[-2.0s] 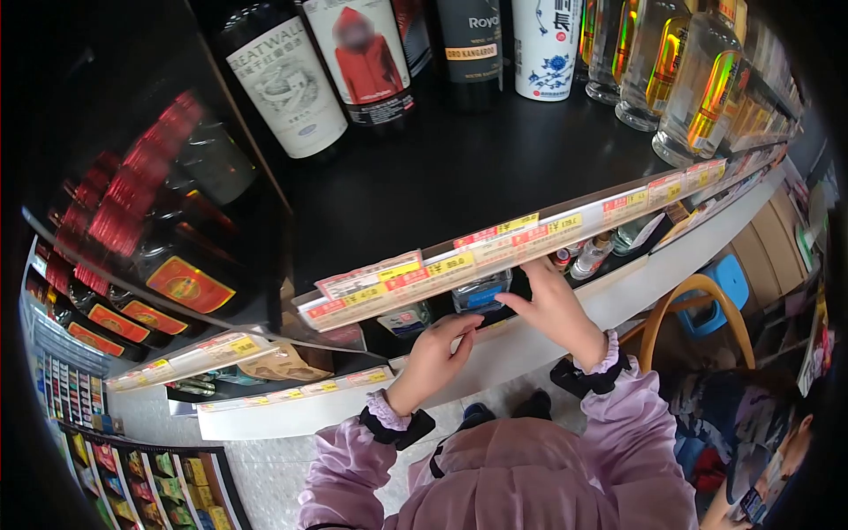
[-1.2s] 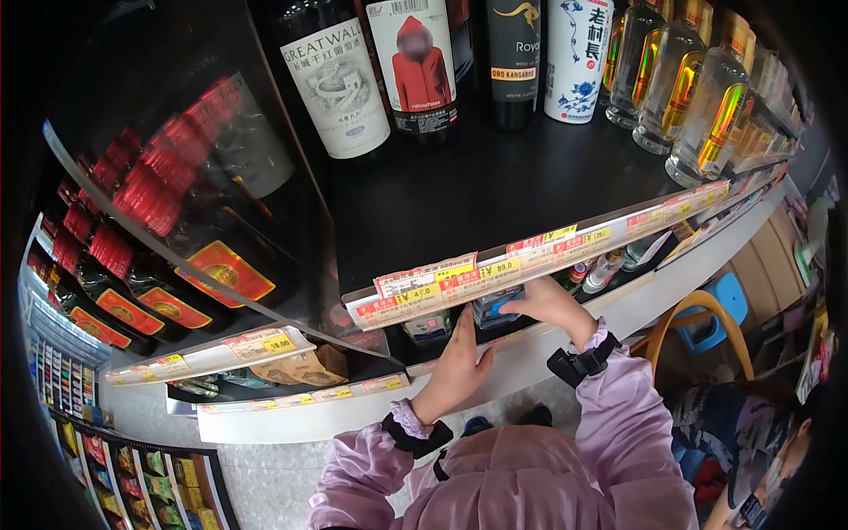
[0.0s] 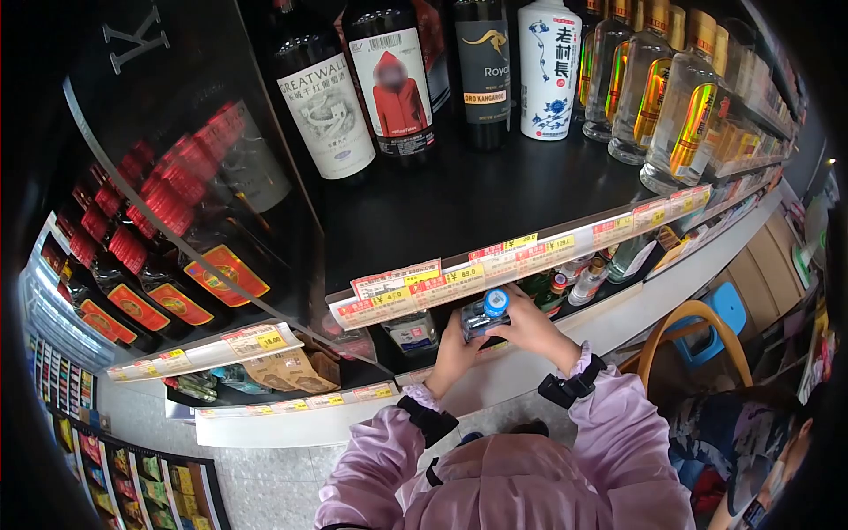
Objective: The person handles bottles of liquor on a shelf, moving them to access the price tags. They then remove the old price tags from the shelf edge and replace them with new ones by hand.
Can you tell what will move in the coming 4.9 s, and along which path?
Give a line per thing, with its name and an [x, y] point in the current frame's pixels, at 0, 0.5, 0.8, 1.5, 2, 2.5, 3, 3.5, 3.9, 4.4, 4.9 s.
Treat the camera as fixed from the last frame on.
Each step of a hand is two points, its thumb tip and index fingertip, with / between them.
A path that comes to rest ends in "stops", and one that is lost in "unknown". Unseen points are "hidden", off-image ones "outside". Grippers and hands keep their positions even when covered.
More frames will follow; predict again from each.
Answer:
clear flat liquor bottle with light blue label and checkered cap: [484, 314] [501, 336] [531, 355] [644, 144] [606, 108] [607, 120] [603, 124] stops
left hand: [486, 336]/[471, 309] [492, 360]/[477, 324] [518, 387]/[498, 336] [613, 240]/[571, 173] [600, 164]/[569, 126] [602, 161]/[574, 134] [601, 164]/[572, 140] [597, 166]/[568, 138] [602, 165]/[561, 125] [566, 188]/[559, 109] [461, 365]/[471, 348]
right hand: [489, 332]/[488, 292] [509, 361]/[505, 316] [545, 401]/[543, 326] [670, 190]/[629, 37] [621, 115]/[594, 36] [618, 111]/[602, 59] [613, 117]/[597, 64] [612, 115]/[597, 66] [614, 115]/[607, 65] [663, 157]/[697, 83] [520, 359]/[513, 329]

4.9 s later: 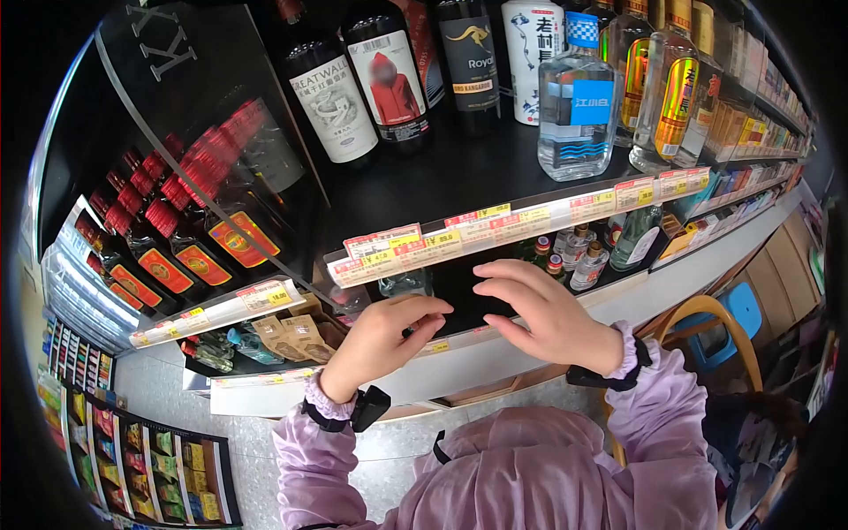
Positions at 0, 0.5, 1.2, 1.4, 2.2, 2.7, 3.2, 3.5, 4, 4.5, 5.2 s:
clear liquor bottle with dark blue cap and white label: [405, 284] [405, 284] [406, 312] [409, 311] [449, 299] [451, 305] [448, 319] [458, 316] [380, 125] [348, 110] [343, 126]
left hand: [440, 324]/[449, 309] [412, 340]/[416, 328] [417, 339]/[421, 325] [418, 342]/[418, 323] [458, 324]/[433, 279] [454, 332]/[435, 297] [452, 347]/[423, 305] [457, 365]/[423, 302] [423, 215]/[361, 145] [366, 125]/[323, 86] [343, 128]/[306, 100]
right hand: [493, 320]/[482, 288] [423, 307]/[424, 258] [405, 309]/[407, 274] [408, 309]/[413, 275] [439, 318]/[444, 265] [442, 330]/[446, 279] [444, 347]/[438, 285] [454, 369]/[443, 264] [337, 180]/[340, 38] [320, 110]/[328, 33] [310, 114]/[322, 61]

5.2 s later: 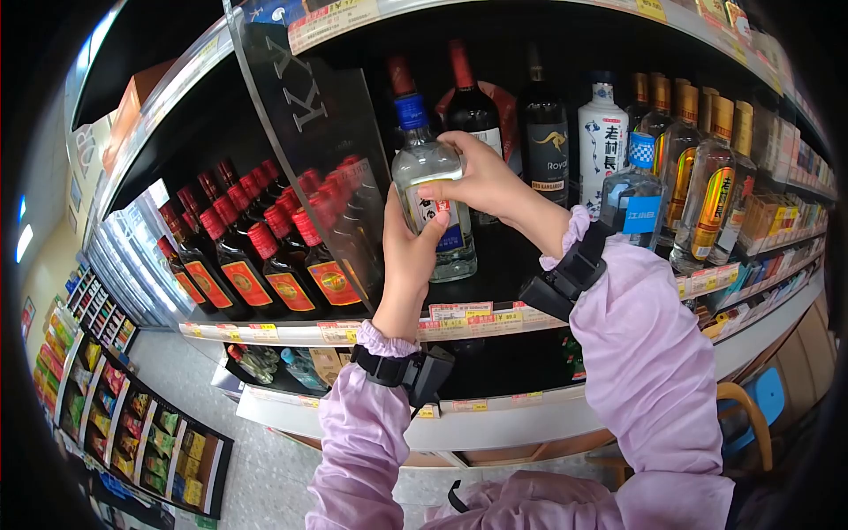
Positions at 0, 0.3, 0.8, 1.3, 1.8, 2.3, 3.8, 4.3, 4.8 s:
left hand: [443, 211]/[412, 176] [444, 213]/[407, 174] [443, 204]/[406, 172] [438, 211]/[397, 185] [435, 217]/[408, 177] [434, 226]/[386, 186] [473, 359]/[471, 344] [479, 359]/[477, 355] [478, 359]/[480, 353]
right hand: [419, 193]/[430, 145] [418, 191]/[433, 141] [418, 190]/[432, 141] [416, 192]/[448, 137] [419, 196]/[445, 145] [437, 199]/[461, 140] unknown

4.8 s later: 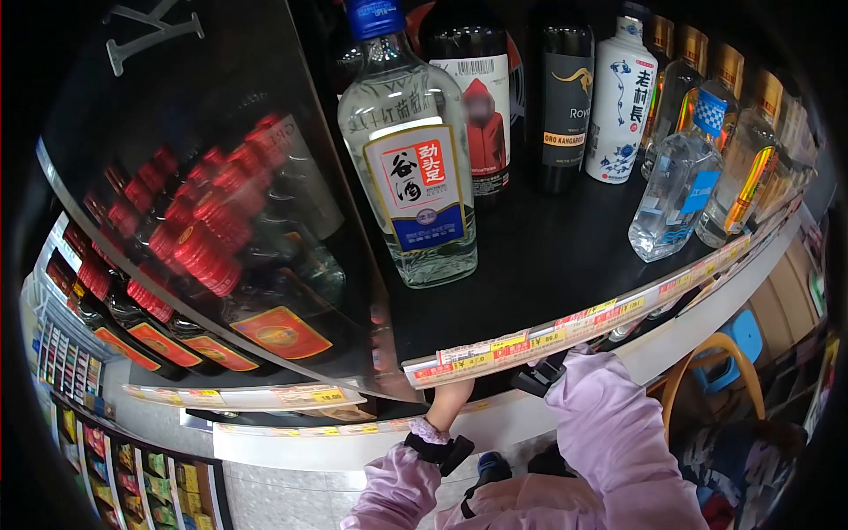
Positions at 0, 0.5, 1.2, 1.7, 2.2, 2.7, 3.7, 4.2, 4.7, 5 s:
clear liquor bottle with dark blue cap and white label: hidden hidden [505, 357] [512, 366] [551, 406] [715, 380] [498, 183] [452, 208] [439, 213] [431, 216]
left hand: [473, 357]/[473, 348] [486, 360]/[476, 341] [508, 370]/[498, 340] [513, 378]/[497, 349] [529, 422]/[507, 384] [620, 460]/[601, 367] [515, 290]/[428, 198] [475, 293]/[385, 207] [463, 288]/[361, 202] [458, 289]/[362, 204]

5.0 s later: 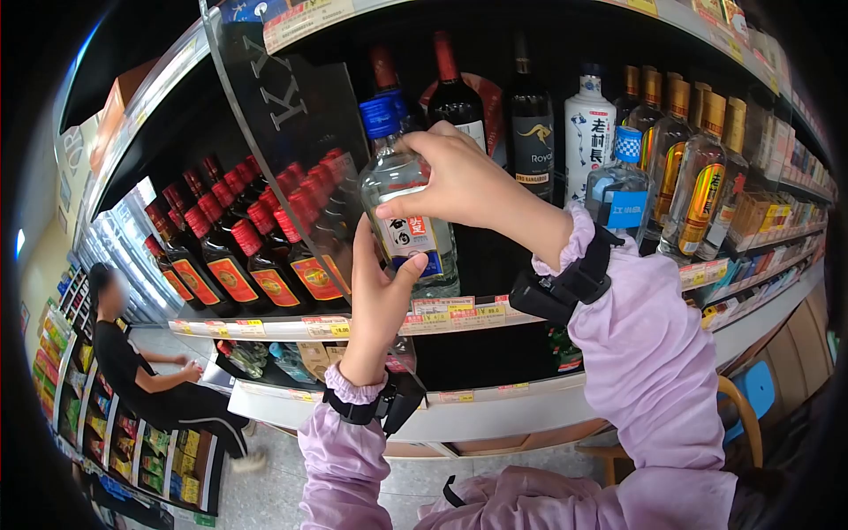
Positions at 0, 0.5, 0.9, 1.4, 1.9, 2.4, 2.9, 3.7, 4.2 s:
red, white and yellow paper price tag: [443, 305] [443, 305] [443, 305] [443, 305] [445, 305] [442, 294] [494, 311] [501, 349] [523, 369]
red, white and yellow paper price tag: hidden hidden hidden hidden hidden hidden hidden [518, 297] [558, 363]
left hand: [422, 257]/[378, 206] [422, 258]/[380, 208] [420, 256]/[381, 208] [418, 251]/[381, 204] [417, 265]/[362, 219] [419, 304]/[369, 254] [479, 318]/[475, 300] [493, 353]/[495, 343] [516, 373]/[511, 353]
right hand: [384, 221]/[407, 149] [435, 269]/[454, 213] [437, 278]/[460, 245] [435, 273]/[456, 238] [453, 288]/[471, 275] [456, 285]/[464, 278] [512, 303]/[515, 292] [532, 292]/[527, 285] [566, 366]/[556, 357]

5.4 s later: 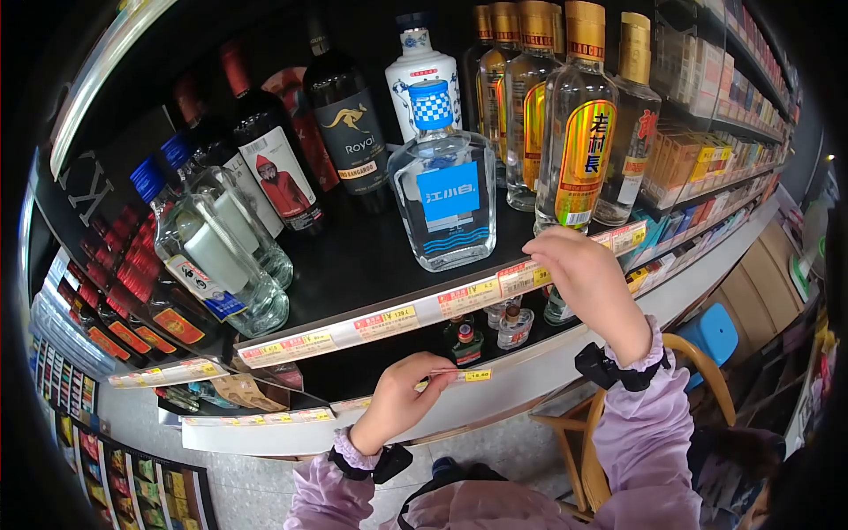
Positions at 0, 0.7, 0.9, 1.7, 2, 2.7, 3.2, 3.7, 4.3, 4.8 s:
red, white and yellow paper price tag: [460, 376] [457, 380] [461, 379] [414, 385] [400, 389] [424, 382] [460, 352] [459, 337] [472, 336] [469, 330]
left hand: [451, 378]/[451, 369] [448, 382]/[447, 376] [452, 384]/[449, 377] [415, 390]/[413, 382] [393, 396]/[393, 386] [404, 386]/[409, 378] [440, 361]/[445, 352] [446, 350]/[452, 336] [450, 349]/[461, 336] [436, 349]/[445, 338]
right hand: [544, 257]/[534, 250] [566, 274]/[559, 257] [563, 287]/[558, 271] [440, 387]/[436, 376] [411, 396]/[413, 382] [469, 320]/[468, 288] [479, 314]/[470, 283] [480, 310]/[468, 283] [482, 300]/[481, 290] [476, 296]/[481, 288]

